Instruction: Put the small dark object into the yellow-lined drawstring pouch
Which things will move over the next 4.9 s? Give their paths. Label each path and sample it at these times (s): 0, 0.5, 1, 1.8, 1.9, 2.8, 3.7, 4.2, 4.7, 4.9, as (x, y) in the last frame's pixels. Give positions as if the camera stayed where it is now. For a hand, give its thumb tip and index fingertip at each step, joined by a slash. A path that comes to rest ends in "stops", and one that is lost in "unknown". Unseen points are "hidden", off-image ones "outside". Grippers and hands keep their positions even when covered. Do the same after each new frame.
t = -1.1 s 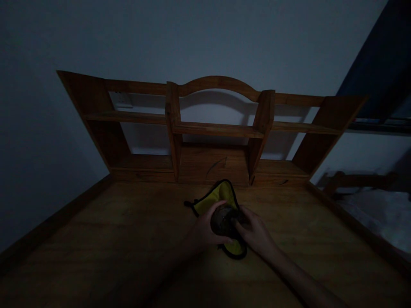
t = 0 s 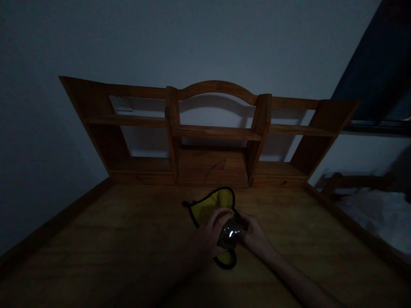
small dark glossy round object: (230, 233) (226, 230) (221, 219) (224, 225) (223, 223) (222, 226) (222, 228) stops
yellow and gray cloth pouch with black trim: (216, 219) (223, 221) (221, 219) (220, 230) (220, 230) (217, 235) stops
left hand: (231, 245)/(232, 214) (229, 242)/(229, 210) (234, 237)/(218, 202) (232, 243)/(224, 206) (231, 239)/(221, 205) (229, 240)/(224, 208) (228, 241)/(227, 209) stops
right hand: (233, 228)/(227, 217) (233, 219)/(233, 215) (234, 216)/(230, 211) (234, 217)/(232, 213) (237, 215)/(233, 212) (230, 223)/(226, 214) unknown

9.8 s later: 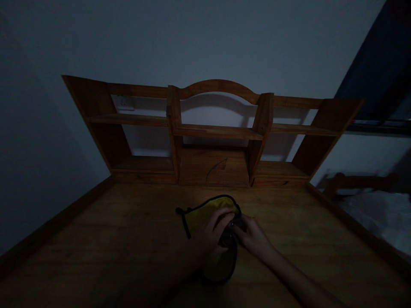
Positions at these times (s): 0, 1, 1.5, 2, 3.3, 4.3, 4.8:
left hand: (229, 243)/(234, 215) (228, 239)/(228, 209) (228, 243)/(232, 213) (227, 243)/(229, 210) (230, 243)/(235, 210) (228, 243)/(229, 212) (232, 250)/(236, 218)
right hand: (231, 224)/(229, 223) (232, 231)/(228, 220) (232, 222)/(234, 230) (233, 220)/(231, 225) (240, 220)/(236, 216) (233, 229)/(227, 221) (235, 226)/(229, 224)

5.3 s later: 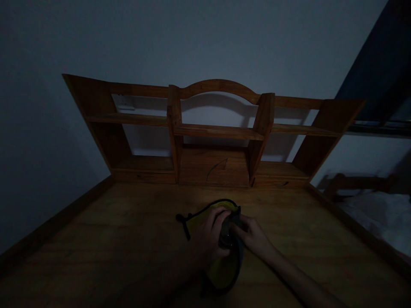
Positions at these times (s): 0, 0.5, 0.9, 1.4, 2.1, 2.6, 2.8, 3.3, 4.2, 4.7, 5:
small dark glossy round object: (227, 234) (228, 236) (228, 236) (227, 236) (226, 233) (227, 235) (227, 234) (223, 219) (231, 233) (228, 233) (226, 233)
yellow and gray cloth pouch with black trim: (218, 242) (217, 242) (218, 243) (220, 243) (215, 244) (219, 243) (222, 245) (218, 243) (221, 233) stops
left hand: (229, 246)/(230, 213) (232, 250)/(234, 217) (232, 250)/(234, 217) (231, 250)/(233, 215) (231, 248)/(230, 213) (231, 249)/(233, 215) (232, 247)/(231, 213) (229, 232)/(222, 203) (231, 243)/(239, 215) (230, 244)/(236, 212) (229, 244)/(233, 212)
right hand: (232, 225)/(230, 228) (231, 228)/(227, 221) (232, 226)/(229, 226) (233, 224)/(232, 226) (235, 236)/(227, 223) (234, 224)/(233, 231) (235, 221)/(235, 232) (233, 218)/(229, 214) (236, 225)/(231, 212) (236, 222)/(233, 212) (234, 220)/(233, 213)

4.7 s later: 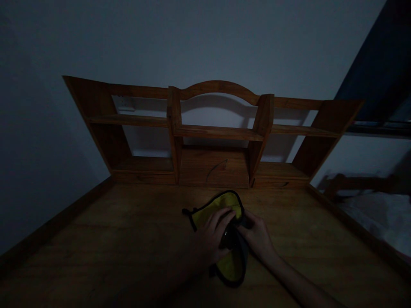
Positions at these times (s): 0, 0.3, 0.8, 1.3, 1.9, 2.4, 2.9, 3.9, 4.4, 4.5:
small dark glossy round object: (228, 234) (226, 234) (224, 227) (223, 224) (223, 225) (227, 233) (228, 234) (223, 226) (224, 229) (224, 230)
yellow and gray cloth pouch with black trim: (224, 234) (224, 234) (222, 237) (223, 237) (220, 242) (217, 240) (222, 233) stops
left hand: (229, 245)/(236, 213) (229, 245)/(233, 213) (231, 239)/(225, 209) (229, 236)/(221, 207) (224, 236)/(223, 208) (225, 242)/(232, 215) (229, 243)/(235, 216) (227, 237)/(225, 207) (226, 240)/(229, 210) (227, 240)/(229, 211)
right hand: (236, 223)/(232, 213) (234, 221)/(233, 214) (236, 214)/(233, 212) (236, 220)/(230, 210) (231, 234)/(227, 209) (231, 227)/(227, 217) (236, 227)/(229, 221) (239, 226)/(231, 221) (235, 223)/(229, 222) (234, 222)/(231, 220)

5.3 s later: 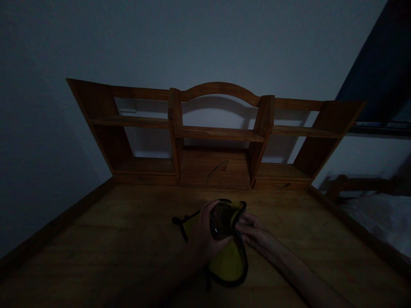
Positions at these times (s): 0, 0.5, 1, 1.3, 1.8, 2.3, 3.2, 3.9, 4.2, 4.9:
small dark glossy round object: (221, 222) (222, 221) (224, 226) (226, 230) (227, 233) (225, 226) (223, 224) (224, 230) (225, 232) (228, 236)
left hand: (229, 233)/(219, 203) (230, 233)/(220, 204) (233, 240)/(224, 207) (233, 244)/(227, 210) (228, 245)/(233, 214) (229, 238)/(225, 207) (230, 237)/(225, 206) (231, 242)/(229, 210) (230, 243)/(230, 211) (231, 247)/(233, 215)
right hand: (236, 226)/(230, 213) (237, 222)/(233, 216) (237, 218)/(235, 218) (238, 216)/(235, 218) (237, 216)/(234, 221) (237, 220)/(232, 217) (236, 221)/(232, 215) (236, 232)/(232, 224) (233, 225)/(229, 222) (236, 233)/(230, 221)

